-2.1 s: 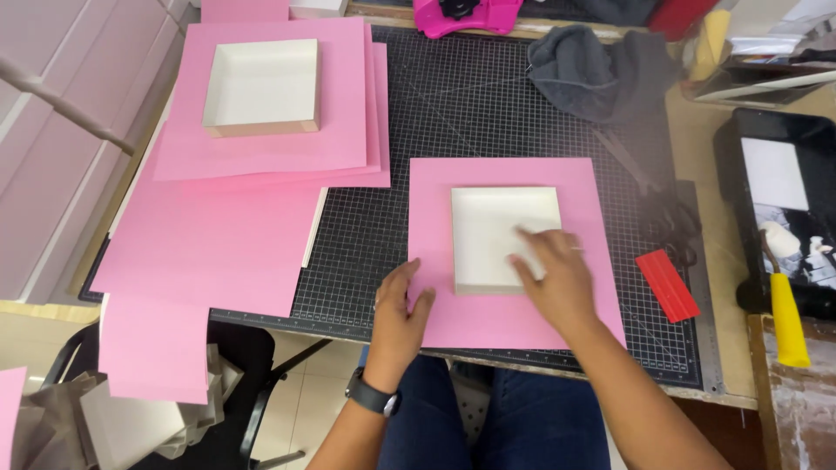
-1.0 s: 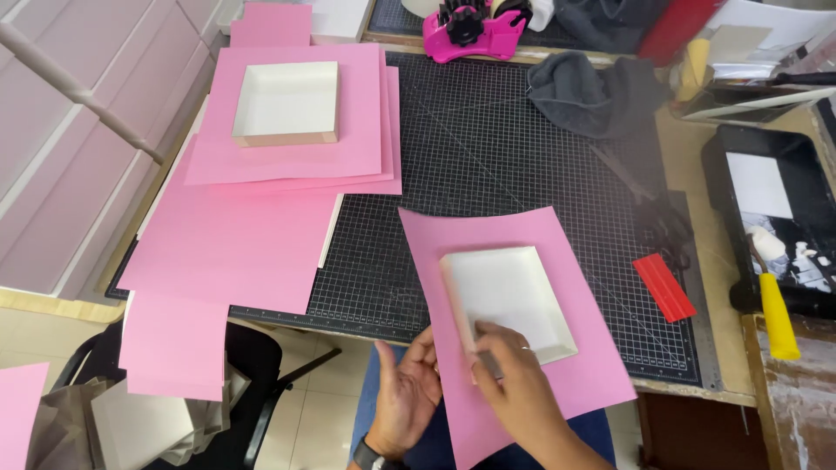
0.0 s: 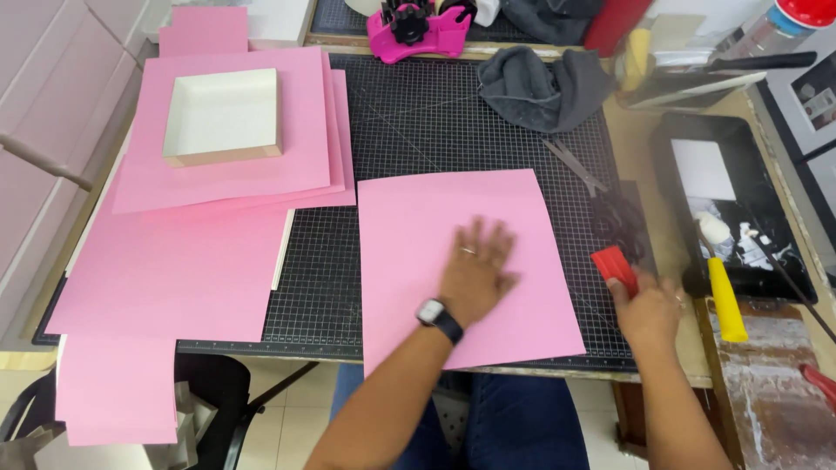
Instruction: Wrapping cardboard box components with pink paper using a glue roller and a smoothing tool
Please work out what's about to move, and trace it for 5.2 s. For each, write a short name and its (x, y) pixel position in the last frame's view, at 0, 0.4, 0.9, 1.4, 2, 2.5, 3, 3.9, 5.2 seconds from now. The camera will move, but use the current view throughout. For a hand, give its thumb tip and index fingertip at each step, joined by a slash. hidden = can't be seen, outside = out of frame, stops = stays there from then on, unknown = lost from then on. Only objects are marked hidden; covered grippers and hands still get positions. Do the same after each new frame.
red plastic smoothing tool: (615, 270) (526, 278) (490, 234) (499, 208) (433, 227) (408, 271) (412, 311) (428, 310) (513, 241)
left hand: (521, 280)/(514, 239) (484, 288)/(471, 246) (464, 264)/(449, 227) (458, 240)/(440, 207) (403, 262)/(393, 234) (394, 263)/(386, 236) (394, 263)/(387, 236) (395, 265)/(387, 237) (487, 293)/(484, 255)
right hand: (612, 282)/(636, 270) (541, 290)/(532, 273) (507, 241)/(497, 230) (507, 229)/(509, 204) (455, 246)/(449, 230) (437, 281)/(422, 270) (440, 313)/(426, 304) (452, 309)/(441, 303) (524, 254)/(521, 247)

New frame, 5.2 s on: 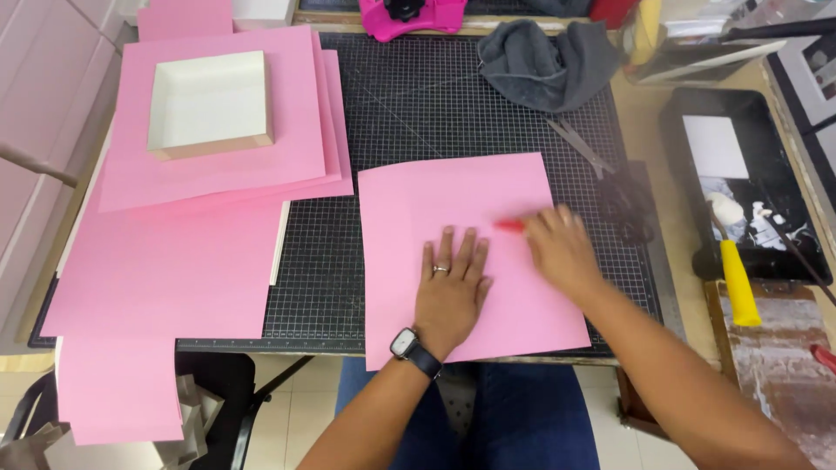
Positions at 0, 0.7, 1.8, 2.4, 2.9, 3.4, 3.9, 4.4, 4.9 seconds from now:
red plastic smoothing tool: (513, 226) (493, 231) (506, 302) (550, 290) (548, 284) (504, 190) (501, 199) (499, 177) (496, 175)
left hand: (487, 280)/(483, 241) (486, 327)/(492, 285) (488, 376)/(482, 329) (492, 373)/(484, 329) (498, 335)/(487, 288) (462, 231)/(455, 198) (464, 229)/(454, 197) (445, 239)/(424, 202) (424, 244)/(400, 210)
right hand: (525, 238)/(522, 230) (510, 239)/(501, 226) (516, 291)/(496, 299) (570, 283)/(544, 281) (558, 292)/(547, 281) (515, 210)/(514, 198) (513, 211)/(516, 192) (501, 199)/(511, 166) (496, 195)/(508, 165)

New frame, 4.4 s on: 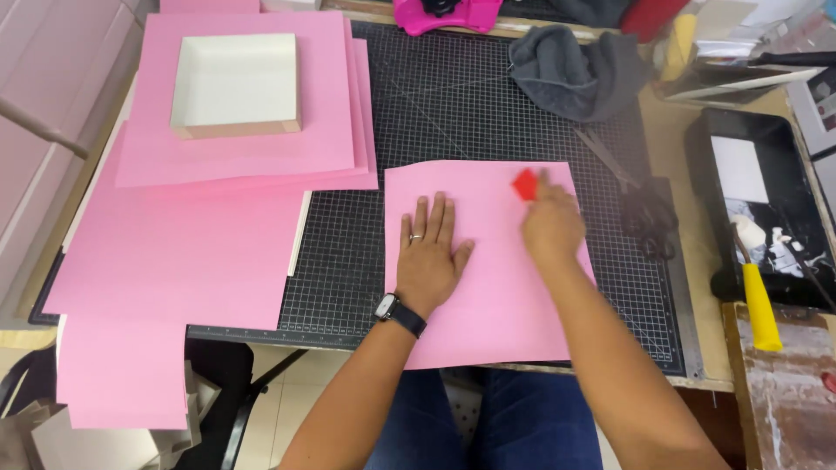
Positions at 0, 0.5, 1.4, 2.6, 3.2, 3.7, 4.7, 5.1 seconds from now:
red plastic smoothing tool: (528, 185) (524, 183) (438, 191) (435, 312) (444, 300) (442, 229) (439, 267) (442, 314)
left hand: (472, 244)/(452, 205) (450, 247)/(427, 210) (423, 247)/(413, 218) (414, 250)/(406, 220) stops
right hand: (528, 208)/(540, 176) (522, 204)/(536, 174) (454, 206)/(445, 193) (456, 312)/(440, 301) (465, 305)/(448, 296) (461, 235)/(448, 223) (461, 273)/(448, 265) (465, 313)/(451, 306)

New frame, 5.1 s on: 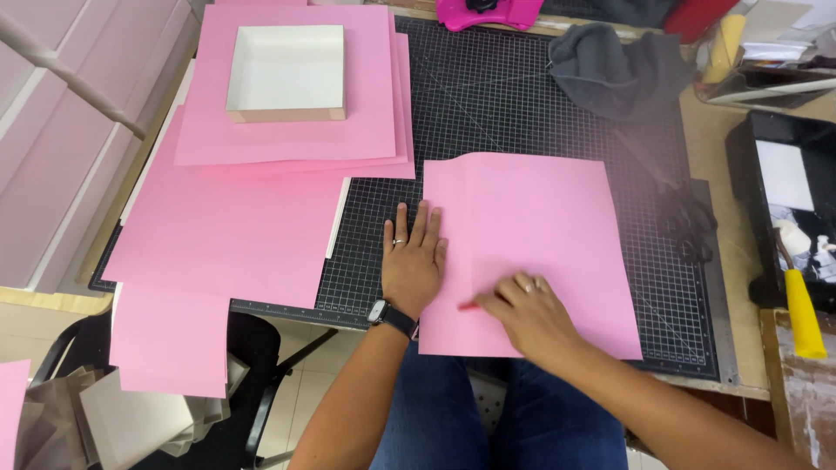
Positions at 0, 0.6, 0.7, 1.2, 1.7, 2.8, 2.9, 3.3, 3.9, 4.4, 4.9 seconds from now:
red plastic smoothing tool: (472, 304) (510, 285) (516, 285) (560, 318) (561, 210) (601, 264) (621, 261) (571, 240) (580, 241) (577, 289) (588, 290)
left hand: (445, 241)/(439, 212) (443, 242)/(437, 212) (443, 243)/(437, 212) (443, 243)/(438, 211) (532, 275)/(528, 234) (475, 268)/(488, 229) (497, 272)/(507, 239) (587, 382)/(601, 327) (590, 385)/(601, 333) (573, 413)/(587, 359) (568, 419)/(577, 371)
right hand: (495, 304)/(481, 297) (536, 285)/(523, 278) (539, 285)/(525, 276) (584, 316)/(568, 309) (571, 226)/(566, 219) (609, 272)/(600, 256) (626, 277)/(619, 256) (590, 247)/(568, 236) (593, 251)/(580, 241) (593, 309)/(586, 283) (589, 316)/(586, 280)

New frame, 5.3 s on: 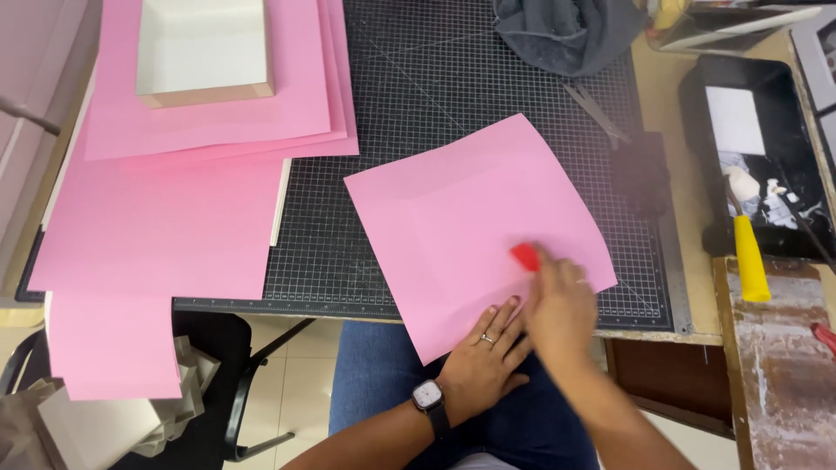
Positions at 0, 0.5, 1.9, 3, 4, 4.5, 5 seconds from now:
pink paper sheet: (478, 235) (478, 235) (478, 235) (479, 231) (483, 179) stops
red plastic smoothing tool: (528, 257) (492, 281) (466, 189) (556, 216) (486, 160) (479, 154) (464, 153)
left hand: (532, 375)/(540, 330) (452, 306)/(443, 264) (437, 299)/(427, 258) (492, 302)/(500, 244) (478, 272)/(458, 209) (488, 260)/(439, 188) (474, 259)/(418, 191)
right hand: (528, 290)/(516, 251) (511, 284)/(499, 273) (491, 194)/(471, 189) (555, 218)/(556, 204) (503, 176)/(496, 162) (497, 169)/(488, 161) (492, 166)/(470, 153)

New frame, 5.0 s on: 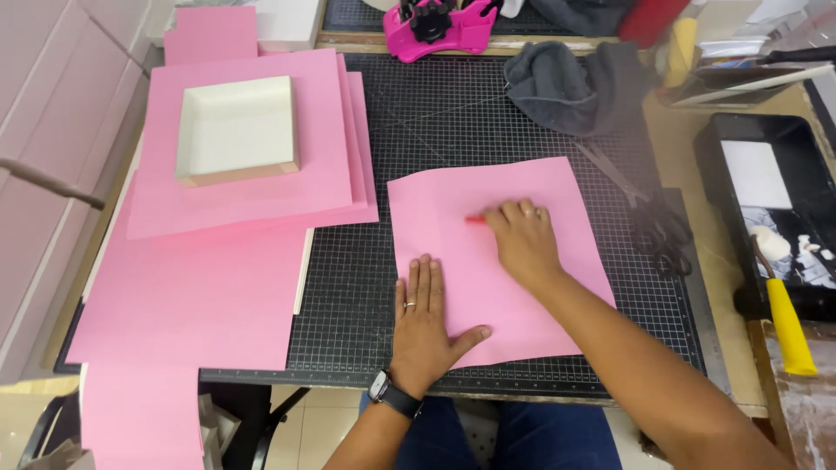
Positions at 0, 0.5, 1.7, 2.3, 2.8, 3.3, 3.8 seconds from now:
red plastic smoothing tool: (478, 219) (455, 218) (448, 305) (438, 201) (449, 196) (549, 280) (552, 272)
left hand: (492, 331)/(434, 262) (483, 338)/(429, 272) (476, 345)/(420, 278) (475, 345)/(419, 279) (521, 370)/(512, 315) (520, 375)/(510, 312) (524, 370)/(511, 312)
right hand: (506, 232)/(484, 219) (476, 234)/(464, 225) (472, 314)/(455, 300) (456, 214)/(450, 205) (473, 219)/(472, 182) (566, 288)/(554, 268) (567, 280)/(557, 264)

